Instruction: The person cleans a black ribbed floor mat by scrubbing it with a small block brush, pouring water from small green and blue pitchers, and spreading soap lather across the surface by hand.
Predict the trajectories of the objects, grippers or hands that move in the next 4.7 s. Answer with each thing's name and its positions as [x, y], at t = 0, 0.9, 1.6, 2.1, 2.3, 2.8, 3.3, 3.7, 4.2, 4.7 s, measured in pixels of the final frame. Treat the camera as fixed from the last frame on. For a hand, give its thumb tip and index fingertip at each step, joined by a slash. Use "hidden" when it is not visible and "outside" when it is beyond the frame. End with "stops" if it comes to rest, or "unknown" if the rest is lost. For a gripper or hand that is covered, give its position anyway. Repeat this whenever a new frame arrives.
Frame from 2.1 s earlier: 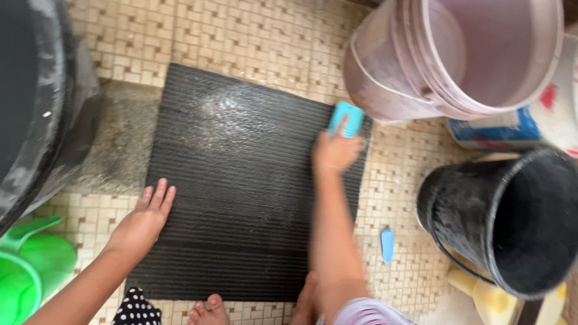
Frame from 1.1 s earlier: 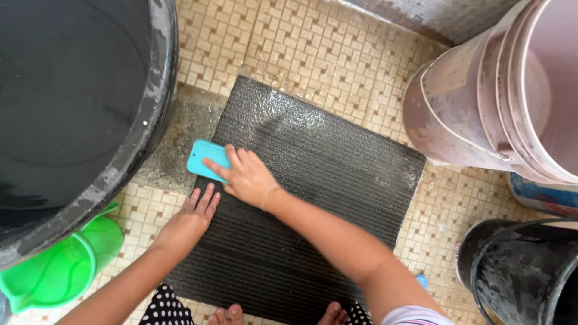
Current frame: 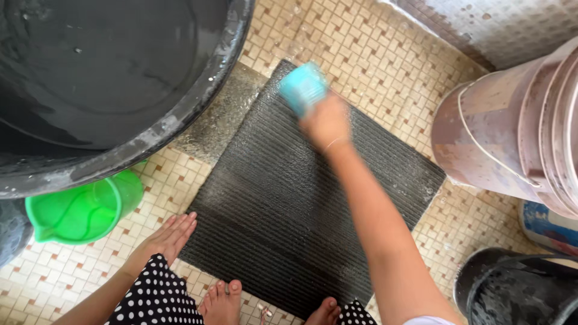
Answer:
turquoise scrub brush: [305, 91] [242, 192] [286, 114] [358, 160] [234, 217] [297, 212] [373, 241] [377, 275] [295, 244] [266, 255]
left hand: [180, 242]/[193, 221] [172, 247]/[187, 226] [198, 281]/[194, 263] [169, 266]/[177, 238] [164, 269]/[174, 241] [168, 270]/[176, 242] [176, 264]/[188, 243] [174, 260]/[185, 237] [175, 264]/[186, 239] [200, 271]/[183, 239]
right hand: [291, 125]/[297, 114] [265, 201]/[264, 194] [272, 141]/[276, 117] [327, 176]/[341, 161] [242, 237]/[242, 219] [286, 230]/[299, 223] [344, 243]/[363, 241] [356, 275]/[371, 270] [284, 270]/[290, 253] [256, 278]/[266, 257]

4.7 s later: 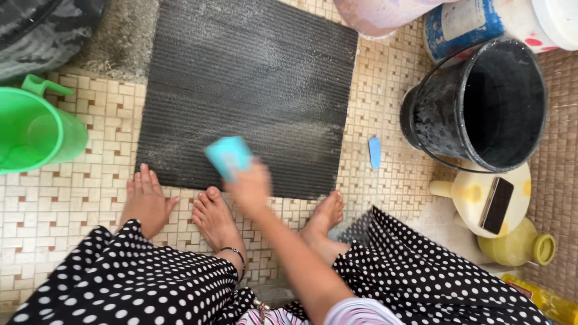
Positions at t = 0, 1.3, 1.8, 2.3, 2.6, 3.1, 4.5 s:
turquoise scrub brush: [231, 160] [267, 197] [282, 198] [278, 174] [348, 58] [307, 71] [253, 159]
left hand: [177, 196]/[150, 171] [215, 194]/[225, 171] [212, 195]/[222, 174] [212, 193]/[224, 173] [210, 193]/[224, 174] [206, 194]/[222, 175] [260, 174]/[240, 136]
right hand: [229, 183]/[232, 162] [284, 204]/[263, 192] [293, 184]/[299, 162] [288, 176]/[294, 151] [337, 86]/[336, 67] [310, 97]/[312, 85] [305, 151]/[306, 130]

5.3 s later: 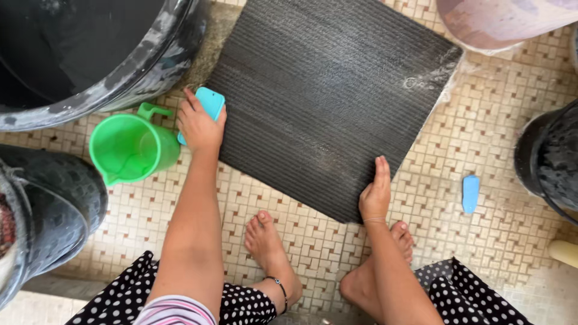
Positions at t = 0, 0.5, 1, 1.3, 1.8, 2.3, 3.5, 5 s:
turquoise scrub brush: [203, 113] [240, 107] [211, 114] [252, 147] [200, 133] [248, 140] [323, 194] [349, 187]
left hand: [236, 109]/[191, 86] [265, 115]/[228, 90] [232, 114]/[194, 93] [278, 151]/[241, 131] [228, 128]/[187, 112] [273, 149]/[231, 122] [337, 205]/[312, 169] [292, 182]/[265, 153]
right hand: [378, 183]/[379, 158] [381, 185]/[385, 159] [354, 173]/[381, 156] [361, 176]/[384, 157] [363, 176]/[386, 157] [365, 175]/[389, 157] [364, 175]/[385, 157] [363, 208]/[346, 187]

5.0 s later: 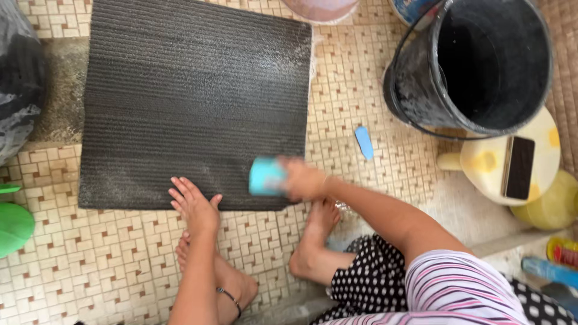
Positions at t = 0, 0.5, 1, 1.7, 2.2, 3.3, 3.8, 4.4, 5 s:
turquoise scrub brush: [271, 177] [256, 143] [298, 73] [121, 141] [95, 163] [120, 128] [161, 119] [234, 145] [234, 152]
green plastic pitcher: [13, 227] [13, 227] [13, 227] [13, 227] [13, 227] [13, 227] [13, 227] [13, 227] [53, 211]
left hand: [220, 196]/[180, 178] [223, 201]/[185, 184] [186, 194]/[118, 185] [196, 220]/[139, 214] [198, 225]/[136, 223] [199, 223]/[140, 218] [198, 219]/[138, 213] [182, 207]/[132, 204] [55, 226]/[39, 217]
right hand: [291, 190]/[268, 177] [278, 159]/[259, 139] [276, 88]/[290, 67] [134, 155]/[140, 137] [124, 164]/[108, 149] [152, 137]/[129, 123] [178, 132]/[191, 109] [231, 162]/[229, 133] [236, 175]/[229, 148]

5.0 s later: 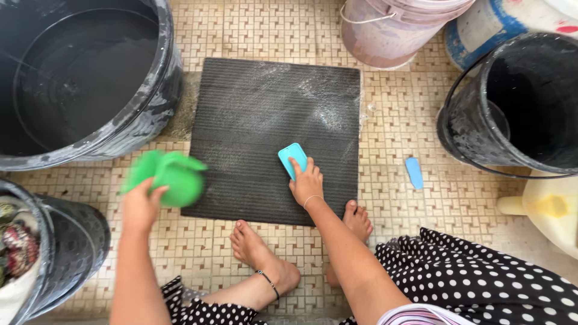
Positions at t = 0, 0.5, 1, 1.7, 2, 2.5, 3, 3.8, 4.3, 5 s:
turquoise scrub brush: [294, 162] [295, 152] [294, 162] [293, 165] [291, 162] [316, 173] [320, 189] [315, 185] [295, 169] [300, 160]
green plastic pitcher: [166, 179] [282, 174] [102, 70] [87, 96] [45, 36] [262, 202] [303, 235] [314, 205] [196, 165] [102, 104]
left hand: [165, 189]/[158, 181] [248, 165]/[258, 162] [69, 70]/[78, 74] [90, 103]/[72, 94] [55, 89]/[46, 83] [249, 219]/[266, 205] [307, 238]/[326, 229] [313, 207]/[329, 201] [200, 180]/[198, 169] [84, 101]/[81, 100]
right hand: [293, 182]/[291, 157] [288, 178]/[295, 163] [290, 182]/[291, 158] [289, 184]/[289, 161] [288, 182]/[288, 159] [328, 172]/[309, 169] [333, 189]/[313, 183] [329, 191]/[326, 189] [300, 180]/[299, 165] [296, 179]/[294, 155]

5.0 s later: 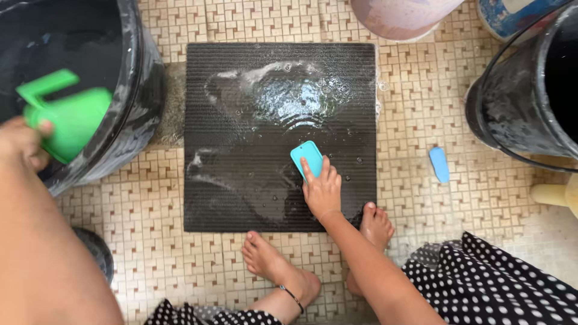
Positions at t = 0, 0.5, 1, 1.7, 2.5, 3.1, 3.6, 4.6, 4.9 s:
turquoise scrub brush: [309, 161] [308, 160] [300, 179] [335, 177] [344, 174] [301, 187] [387, 155] [394, 174] [394, 174]
green plastic pitcher: [70, 122] [57, 125] [25, 161] [348, 242] [359, 262] [114, 247] [121, 274] stops
black ribbed floor mat: [280, 137] [280, 137] [280, 137] [280, 137] [280, 137] [280, 137] [280, 137] [273, 140] [269, 119]
left hand: [47, 122]/[45, 120] [56, 138]/[49, 130] [8, 230]/[16, 210] [322, 219]/[339, 209] [347, 220]/[358, 216] [128, 243]/[119, 235] [193, 224]/[165, 219] [192, 196]/[194, 201] [164, 162]/[166, 166]
right hand: [307, 182]/[302, 157] [307, 185]/[303, 157] [300, 199]/[291, 175] [342, 176]/[322, 177] [345, 172]/[326, 169] [292, 195]/[295, 177] [370, 161]/[388, 147] [316, 227]/[314, 206] [330, 185]/[325, 175]

